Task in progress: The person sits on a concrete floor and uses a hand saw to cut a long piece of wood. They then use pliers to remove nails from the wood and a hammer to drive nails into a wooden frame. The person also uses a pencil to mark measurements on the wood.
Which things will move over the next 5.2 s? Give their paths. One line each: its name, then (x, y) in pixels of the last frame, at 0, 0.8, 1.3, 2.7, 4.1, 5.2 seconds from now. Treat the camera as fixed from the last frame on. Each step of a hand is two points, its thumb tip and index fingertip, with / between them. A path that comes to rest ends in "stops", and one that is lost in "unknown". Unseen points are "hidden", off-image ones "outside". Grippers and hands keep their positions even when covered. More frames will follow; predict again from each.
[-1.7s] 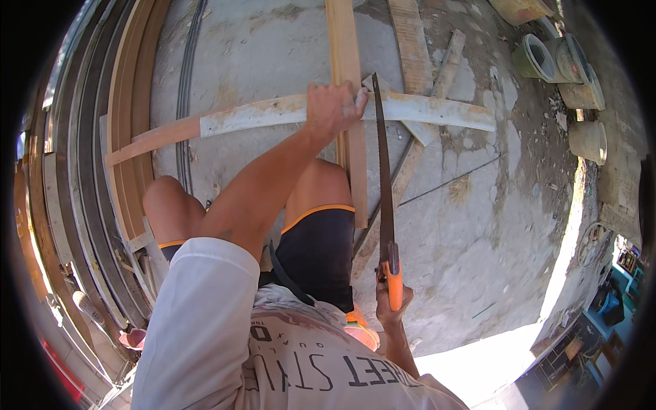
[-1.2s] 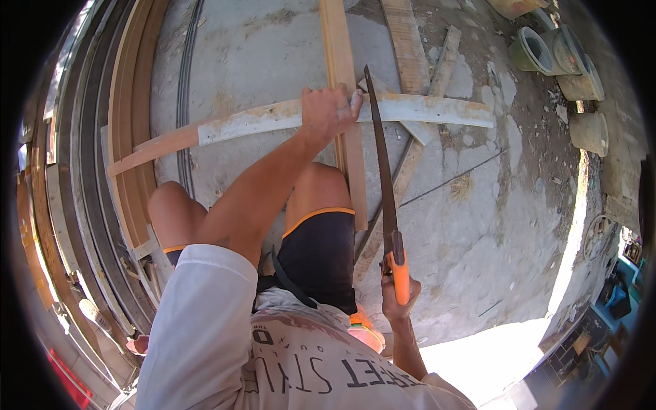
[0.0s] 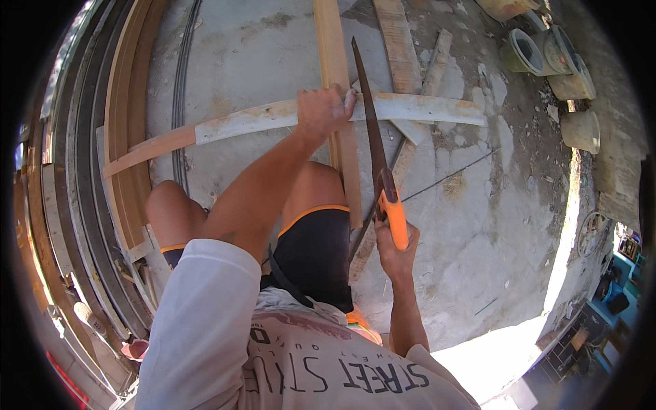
hand saw with orange handle: (377, 156) (377, 150) (378, 157) (408, 248) stops
white-painted wooden board: (282, 114) (282, 113) (283, 115) (277, 113) (282, 117) (174, 132)
bunch of short white wood offcuts: (407, 127) (407, 127) (407, 127) (407, 127) (405, 123) (240, 189)
left hand: (352, 96)/(336, 102) (355, 95)/(339, 100) (354, 96)/(337, 102) (347, 92)/(328, 98) (352, 97)/(334, 107) (155, 124)/(155, 84)
right hand: (379, 228)/(377, 230) (379, 216)/(376, 220) (379, 225)/(376, 224) (391, 222)/(399, 208) (402, 140)/(405, 108) (308, 228)/(348, 179)

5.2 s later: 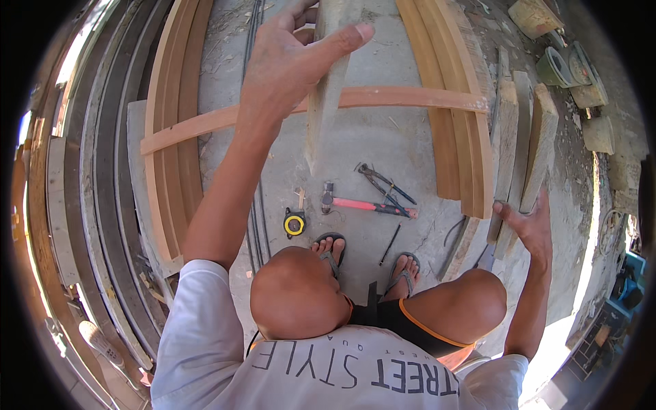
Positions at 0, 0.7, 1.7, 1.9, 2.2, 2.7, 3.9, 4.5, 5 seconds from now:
white-painted wooden board: (328, 77) (286, 171) (289, 130) (268, 149) stops
bunch of short white wood offcuts: (521, 143) (301, 162) (297, 124) (296, 147) stops
long weathered wooden slat: hidden (178, 317) (178, 317) (178, 317) (178, 317) (178, 294) (82, 279) (307, 132) (291, 132)
left hand: (366, 37)/(330, 3) (277, 142)/(263, 144) (298, 145)/(279, 135) (268, 203)/(252, 194) (208, 312)/(194, 319) (204, 329)/(188, 330) (173, 380)/(162, 386) (255, 299)/(247, 284) (247, 297)/(236, 282)
right hand: (495, 207)/(513, 162) (294, 164)/(316, 140) (309, 137)/(331, 119) (329, 138)/(347, 113) (376, 150)/(372, 123) (413, 155)/(404, 134) (412, 156)/(414, 144) (434, 178)/(435, 165) (413, 209)/(413, 197)

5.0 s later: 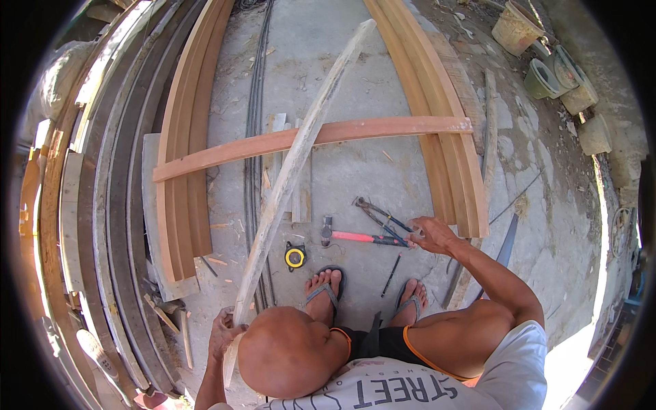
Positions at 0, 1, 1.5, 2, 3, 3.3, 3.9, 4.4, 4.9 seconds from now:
long weathered wooden slat: (290, 169) (253, 195) (244, 199) (239, 204) (231, 206) (232, 205) (232, 212) (230, 205) (253, 184)
left hand: (247, 326)/(238, 312) (225, 305)/(236, 321) (248, 289)/(246, 279) (237, 286)/(243, 275) (231, 272)/(237, 272) (251, 274)/(232, 260) (249, 273)/(233, 262) (248, 272)/(234, 262) (255, 272)/(238, 259)

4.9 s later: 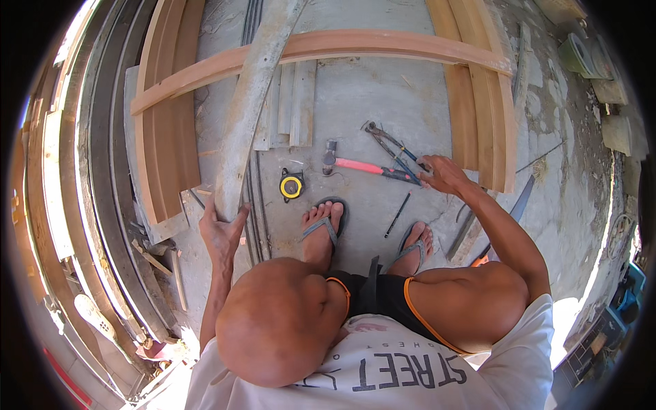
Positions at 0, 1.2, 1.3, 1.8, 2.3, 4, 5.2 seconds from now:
long weathered wooden slat: (246, 102) (359, 11) (358, 4) (377, 21) (339, 58) (329, 66) (326, 78)
pincer pliers with blue handles: (395, 149) (395, 149) (395, 149) (395, 149) (395, 149) (395, 138) (380, 62)
left hand: (245, 205)/(227, 190) (306, 134)/(285, 110) (305, 123)/(283, 98) (321, 90)/(300, 55) (306, 119)/(279, 63) (283, 146)/(263, 110) (275, 160)/(261, 128)
right hand: (419, 177)/(421, 164) (414, 175)/(415, 162) (413, 176)/(413, 163) (411, 178)/(413, 164) (417, 177)/(418, 163) (410, 163)/(418, 159) (404, 110)/(418, 101)

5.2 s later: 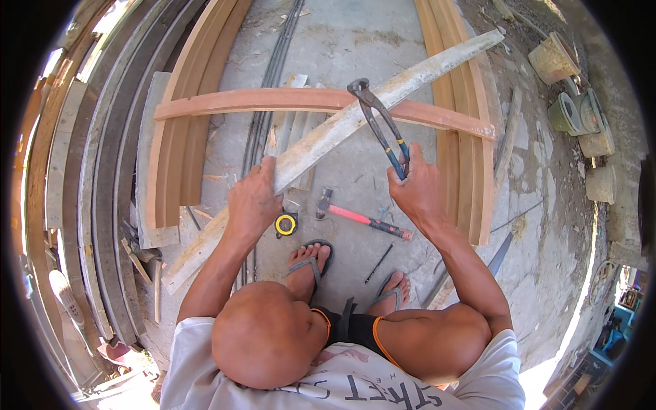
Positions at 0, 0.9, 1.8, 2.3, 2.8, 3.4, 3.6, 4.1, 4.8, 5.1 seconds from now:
long weathered wooden slat: (333, 131) (328, 132) (296, 159) (333, 109) (358, 79) (360, 56) (357, 66) (326, 97) (371, 101) (372, 101)
pincer pliers with blue handles: (380, 125) (390, 110) (423, 145) (380, 168) (375, 179) (378, 185) (388, 193) (374, 169) (322, 187) (359, 187)
left hand: (276, 196)/(269, 165) (276, 196)/(271, 161) (284, 187)/(279, 149) (275, 187)/(283, 166) (319, 136)/(324, 130) (335, 80)/(316, 45) (226, 96)/(213, 77) (235, 193)/(249, 191) (294, 196)/(303, 193) (297, 195)/(306, 193)
right hand: (394, 168)/(407, 161) (395, 163)/(405, 157) (417, 174)/(416, 161) (385, 195)/(384, 197) (380, 206)/(380, 206) (385, 215)/(385, 212) (390, 223)/(393, 216) (384, 207)/(390, 192) (349, 216)/(355, 198) (354, 215)/(362, 199)

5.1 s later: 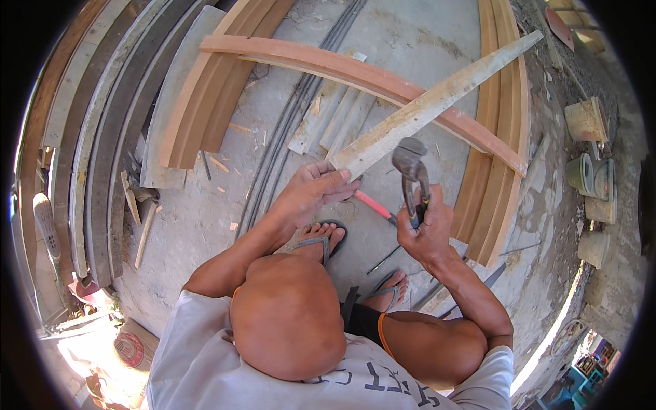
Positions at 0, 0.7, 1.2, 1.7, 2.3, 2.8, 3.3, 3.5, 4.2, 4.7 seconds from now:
long weathered wooden slat: (430, 104) (432, 101) (441, 96) (418, 93) (424, 106) (440, 113) (434, 107) (431, 107) (453, 84) (460, 76)
pincer pliers with blue handles: (414, 182) (426, 185) (394, 167) (408, 188) (416, 184) (421, 196) (417, 181) (416, 178) (411, 200) (405, 200)
left hand: (345, 171)/(348, 171) (348, 169)/(352, 169) (347, 168)/(347, 169) (345, 160)/(337, 136) (346, 156)/(358, 155) (375, 190)/(377, 167) (374, 181)/(372, 158) (371, 181)/(372, 153) (411, 149)/(394, 149) (401, 154)/(389, 161)
right hand: (396, 207)/(411, 194) (405, 208)/(421, 192) (410, 203)/(420, 185) (414, 217)/(413, 197) (453, 216)/(430, 175) (466, 232)/(443, 187) (465, 204)/(441, 170) (467, 196)/(437, 165) (425, 238)/(442, 217) (414, 255)/(428, 221)

